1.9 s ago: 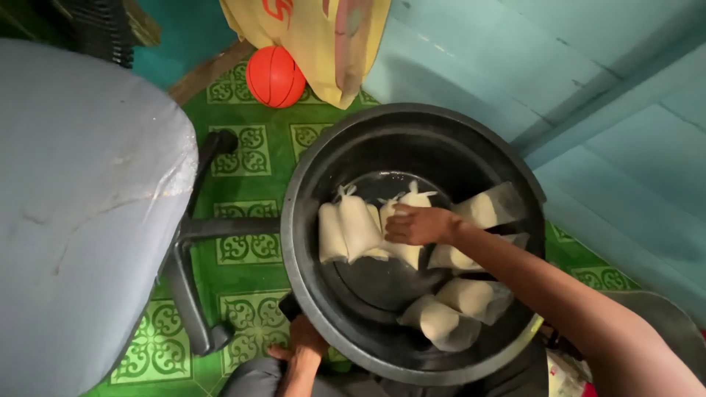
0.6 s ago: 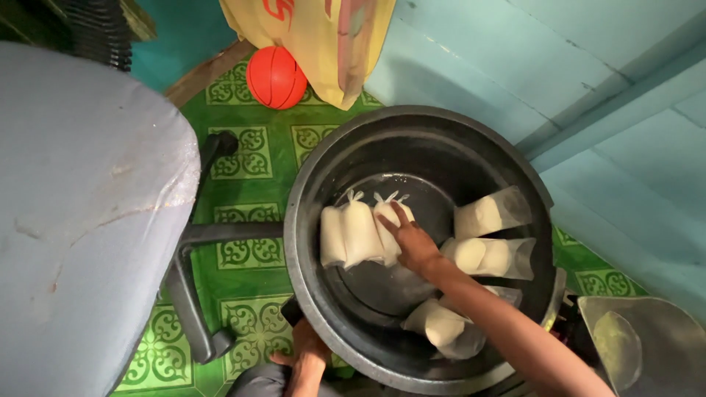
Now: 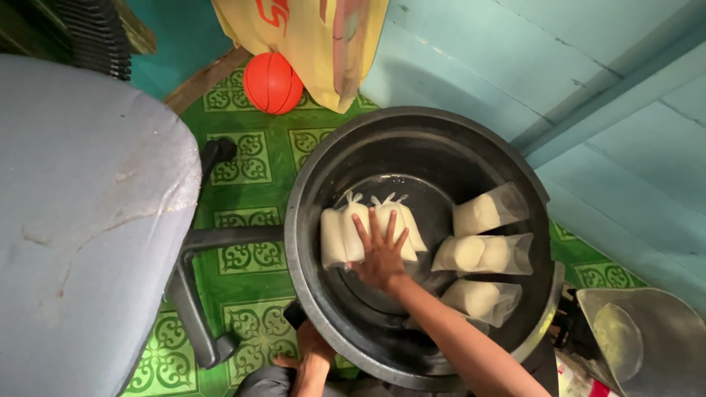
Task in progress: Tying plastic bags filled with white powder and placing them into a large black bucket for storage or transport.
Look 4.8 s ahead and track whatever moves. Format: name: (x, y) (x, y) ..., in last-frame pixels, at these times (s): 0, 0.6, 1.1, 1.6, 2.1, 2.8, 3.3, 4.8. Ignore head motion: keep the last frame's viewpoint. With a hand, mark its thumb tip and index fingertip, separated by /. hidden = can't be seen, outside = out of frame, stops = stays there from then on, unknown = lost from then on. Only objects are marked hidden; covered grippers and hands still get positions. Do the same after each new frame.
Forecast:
clear plastic bag of white powder: (425, 323) (425, 323) (425, 323) (425, 323) (425, 323) (425, 323) (517, 379) hidden
left hand: (334, 310)/(322, 295) (334, 304)/(320, 286) (331, 304)/(315, 285) (330, 298)/(310, 278) (327, 302)/(305, 280) (361, 363)/(347, 341) (443, 355)/(423, 355) outside
right hand: (347, 263)/(355, 216) (343, 238)/(359, 208) (344, 235)/(356, 206) (395, 243)/(398, 211) (424, 276)/(415, 244) (496, 352)/(488, 327) (482, 340)/(486, 333) outside

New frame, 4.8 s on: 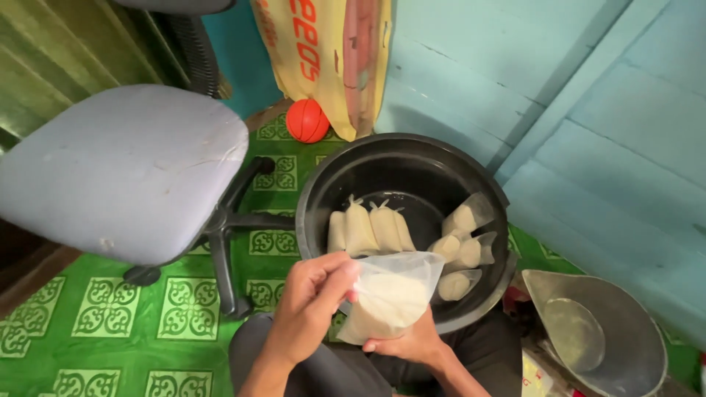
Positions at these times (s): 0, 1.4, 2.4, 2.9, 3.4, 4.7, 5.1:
clear plastic bag of white powder: (388, 298) (381, 288) (420, 279) (420, 297) (417, 301) (377, 323) (399, 329)
left hand: (353, 271)/(356, 299) (424, 331)/(411, 280) (412, 349)/(402, 299) (417, 381)/(392, 294) (410, 373)/(410, 288) (413, 359)/(391, 288) (419, 363)/(406, 311)
right hand: (367, 347)/(379, 285) (415, 343)/(420, 321) (419, 332)/(425, 277) (406, 333)/(419, 287) (398, 354)/(425, 267) (409, 309)/(393, 304) (459, 325)/(441, 304)

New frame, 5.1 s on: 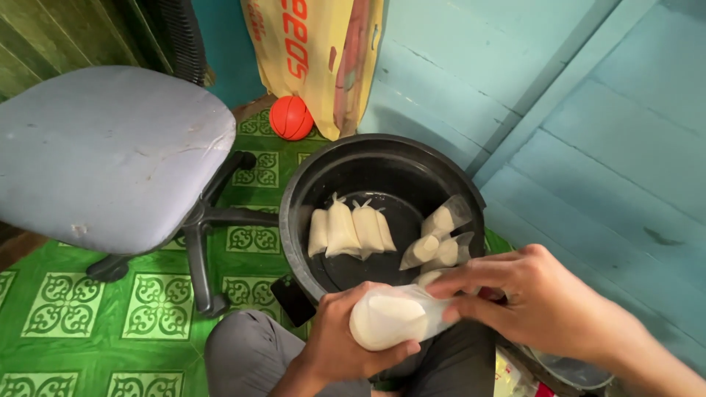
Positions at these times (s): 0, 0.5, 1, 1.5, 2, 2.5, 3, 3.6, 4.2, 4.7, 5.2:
clear plastic bag of white powder: (394, 316) (392, 344) (393, 356) (394, 385) (390, 389) (392, 363) (392, 309) (383, 304) (380, 322) (384, 326) (380, 331)
left hand: (413, 347)/(401, 299) (407, 369)/(400, 319) (413, 384)/(406, 334) outside/(403, 382) outside/(399, 383) (411, 395)/(425, 324) (402, 325)/(374, 271) (407, 332)/(394, 298) (408, 361)/(392, 286) (405, 358)/(395, 299) (392, 358)/(383, 320)
right hand: (452, 311)/(435, 291) (423, 392)/(416, 317) (451, 371)/(444, 353) outside outside/(412, 351) (428, 394)/outside (388, 324)/(401, 363) (438, 284)/(411, 249) (413, 311)/(413, 308) (404, 305)/(411, 302) (450, 348)/(433, 311)

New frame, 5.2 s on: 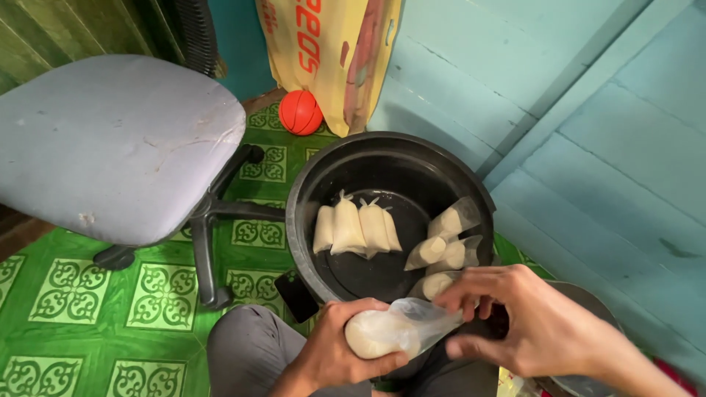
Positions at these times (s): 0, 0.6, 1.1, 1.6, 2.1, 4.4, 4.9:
clear plastic bag of white powder: (388, 331) (391, 350) (388, 362) (389, 390) outside hidden hidden
left hand: (399, 359)/(391, 321) (404, 376)/(405, 340) (400, 391)/(404, 356) outside/(401, 389) outside unknown
right hand: (459, 352)/(443, 314) (416, 384)/(427, 330) (447, 389)/(446, 384) unknown

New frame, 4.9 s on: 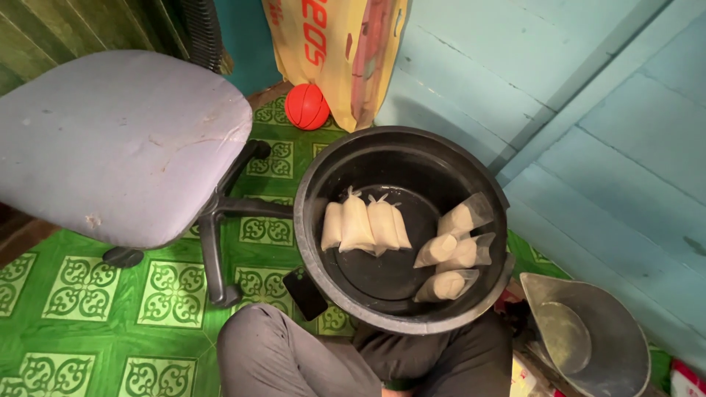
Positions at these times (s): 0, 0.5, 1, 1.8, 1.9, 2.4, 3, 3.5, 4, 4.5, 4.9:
clear plastic bag of white powder: hidden (395, 394) (395, 323) (417, 310) (414, 309) (429, 318) (423, 317) (415, 336) (402, 342) (409, 347) (411, 350)

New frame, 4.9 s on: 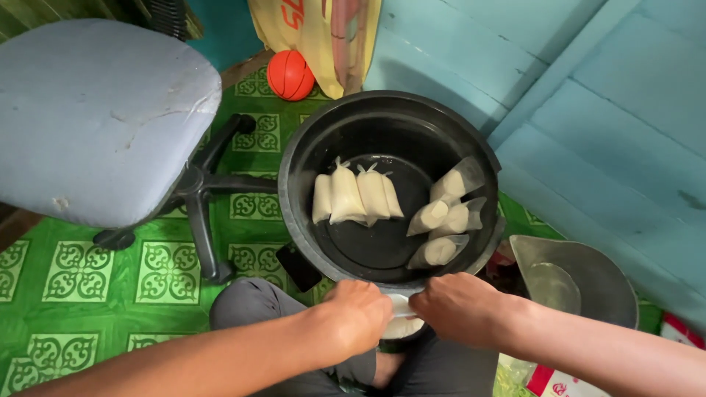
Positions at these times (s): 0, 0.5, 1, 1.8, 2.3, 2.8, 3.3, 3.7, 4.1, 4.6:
clear plastic bag of white powder: (402, 319) (409, 322) (403, 349) (387, 315) (392, 305) (397, 294) (404, 279) (414, 289) (408, 255) (533, 336)
left hand: (370, 325)/(364, 320) (369, 343)/(376, 340) (404, 323)/(366, 357) (385, 299)/(374, 296) (495, 333)/(479, 322) (386, 368)/(390, 366) (392, 256)/(383, 265) (395, 278)/(396, 292) (408, 232)/(396, 235) (457, 346)/(444, 338)
right hand: (432, 312)/(438, 310) (448, 326)/(455, 324) (415, 313)/(449, 361) (406, 332)/(409, 340) unknown

